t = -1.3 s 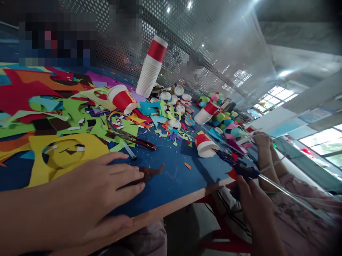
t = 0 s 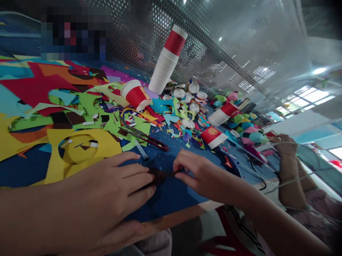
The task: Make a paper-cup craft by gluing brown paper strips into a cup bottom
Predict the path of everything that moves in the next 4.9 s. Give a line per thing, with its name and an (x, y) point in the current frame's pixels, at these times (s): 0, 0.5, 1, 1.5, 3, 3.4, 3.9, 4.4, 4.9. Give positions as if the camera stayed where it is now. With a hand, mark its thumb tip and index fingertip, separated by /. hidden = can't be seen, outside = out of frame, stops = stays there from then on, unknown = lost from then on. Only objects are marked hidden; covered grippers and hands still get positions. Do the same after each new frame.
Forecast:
small brown paper strip: (173, 174) (183, 165) (202, 166) (189, 181) (154, 172) (154, 173) (155, 172) stops
left hand: (151, 220)/(158, 194) (152, 225)/(153, 195) (152, 221)/(153, 193) (152, 222)/(155, 192) (149, 214)/(148, 197) (149, 217)/(146, 200) (149, 240)/(151, 201) outside/(148, 205) outside/(148, 207)
right hand: (178, 173)/(176, 174) (185, 167)/(178, 160) (204, 158)/(203, 163) (186, 173)/(186, 166) (156, 165)/(157, 166) stops

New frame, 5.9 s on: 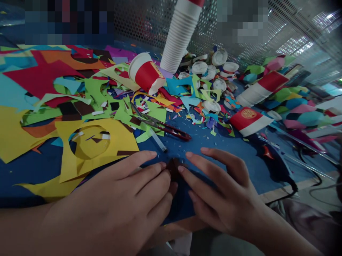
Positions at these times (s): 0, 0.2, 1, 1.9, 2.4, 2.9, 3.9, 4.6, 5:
long brown paper cutout: (172, 170) (173, 170) (173, 169) (176, 171) (178, 182) (166, 145) (160, 142) (128, 165) (131, 167)
small brown paper strip: (176, 168) (178, 168) (177, 168) (182, 172) hidden hidden hidden hidden hidden
left hand: (163, 207)/(172, 192) (164, 213)/(171, 193) (169, 228)/(171, 193) (182, 229)/(172, 194) (162, 179)/(167, 188) (153, 134)/(165, 134) (133, 186)/(136, 129) (127, 195)/(139, 135) (122, 182)/(137, 141)
right hand: (190, 188)/(180, 171) (197, 186)/(184, 169) (195, 187)/(182, 171) (229, 172)/(231, 181) (238, 176)/(240, 201) unknown

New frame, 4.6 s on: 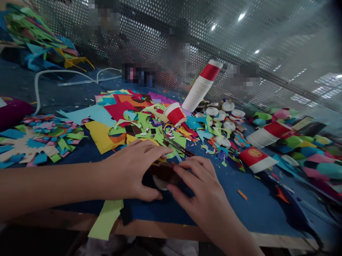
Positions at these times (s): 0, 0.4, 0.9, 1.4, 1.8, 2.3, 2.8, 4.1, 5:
long brown paper cutout: (163, 171) (164, 174) (158, 174) (158, 174) (155, 173) (159, 174) (163, 173) (166, 186) (162, 171)
small brown paper strip: hidden hidden hidden hidden hidden hidden (170, 178) (174, 188) hidden
left hand: (159, 194)/(172, 153) (156, 184)/(169, 157) (159, 184)/(169, 157) (156, 181)/(169, 157) (155, 181)/(168, 158) (168, 185)/(168, 165) (165, 174)/(169, 169) (160, 170)/(165, 184) (154, 168)/(161, 172)
right hand: (170, 181)/(170, 170) (170, 191)/(172, 163) (166, 208)/(165, 181) (159, 206)/(162, 181) (151, 211)/(157, 183) (183, 181)/(180, 175) (182, 180)/(178, 180) (200, 196)/(198, 190) (172, 192)/(168, 194)

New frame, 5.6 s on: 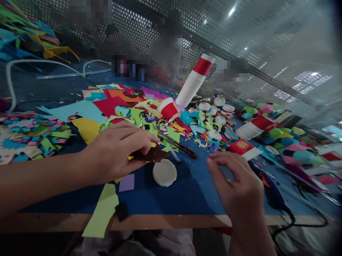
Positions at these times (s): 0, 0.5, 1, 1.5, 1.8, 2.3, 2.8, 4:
long brown paper cutout: (152, 154) (148, 156) (148, 146) (149, 139) (151, 143) (148, 146) (149, 134) (145, 128)
dark red thread snips: (183, 148) (182, 146) (182, 144) (199, 136) (186, 135) (186, 139) (188, 134) (165, 146)
left hand: (147, 152)/(142, 155) (155, 164)/(149, 157) (154, 138)/(157, 135) (154, 131)/(144, 127) (155, 138)/(147, 131) (158, 151)/(157, 144) (154, 139)/(152, 132) (150, 129)/(139, 124)
right hand: (209, 160)/(210, 169) (180, 150)/(182, 147) (178, 147)/(181, 145) (175, 142)/(185, 143) (159, 144)/(174, 140) (158, 147)/(172, 144) (171, 138)/(173, 136) (166, 153)/(162, 161)

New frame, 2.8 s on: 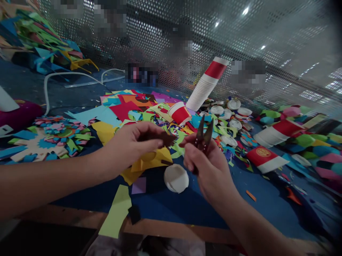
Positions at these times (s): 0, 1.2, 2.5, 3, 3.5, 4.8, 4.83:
long brown paper cutout: (162, 139) (159, 134) (159, 136) (159, 136) (159, 137) (168, 147) (168, 148)
dark red thread snips: (203, 140) (177, 151) (176, 153) (177, 155) (177, 156) (191, 151) (191, 151)
left hand: (167, 144)/(165, 137) (164, 135)/(153, 129) (165, 137)/(154, 130) (163, 139)/(154, 130) (164, 138)/(153, 131) (169, 151)/(163, 143) (169, 151)/(164, 143)
right hand: (184, 143)/(186, 141) (179, 159)/(174, 166) (179, 159)/(181, 177) (178, 159)/(182, 179) (179, 159)/(184, 181) (171, 152)/(177, 158) (171, 152)/(177, 158)

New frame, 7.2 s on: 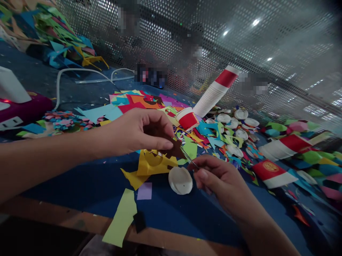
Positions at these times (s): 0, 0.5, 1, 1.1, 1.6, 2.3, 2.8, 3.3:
long brown paper cutout: (168, 144) (169, 151) (182, 149) (184, 148) (177, 127) (176, 133) (176, 142) (176, 143)
dark red thread snips: (194, 165) (209, 162) (226, 155) (227, 158) (197, 171) (189, 173) (186, 174) (186, 175)
left hand: (172, 147)/(169, 136) (168, 153)/(174, 149) (181, 166)/(174, 147) (184, 167)/(173, 158) (171, 140)/(160, 141) (163, 143)/(154, 146) (164, 149)/(156, 152) (164, 151)/(155, 154)
right hand: (193, 167)/(188, 167) (208, 157)/(195, 163) (185, 156)/(208, 162) (188, 154)/(210, 162) (192, 172)/(190, 167) (186, 175)/(173, 175) (185, 177)/(176, 182) (183, 175)/(175, 181)

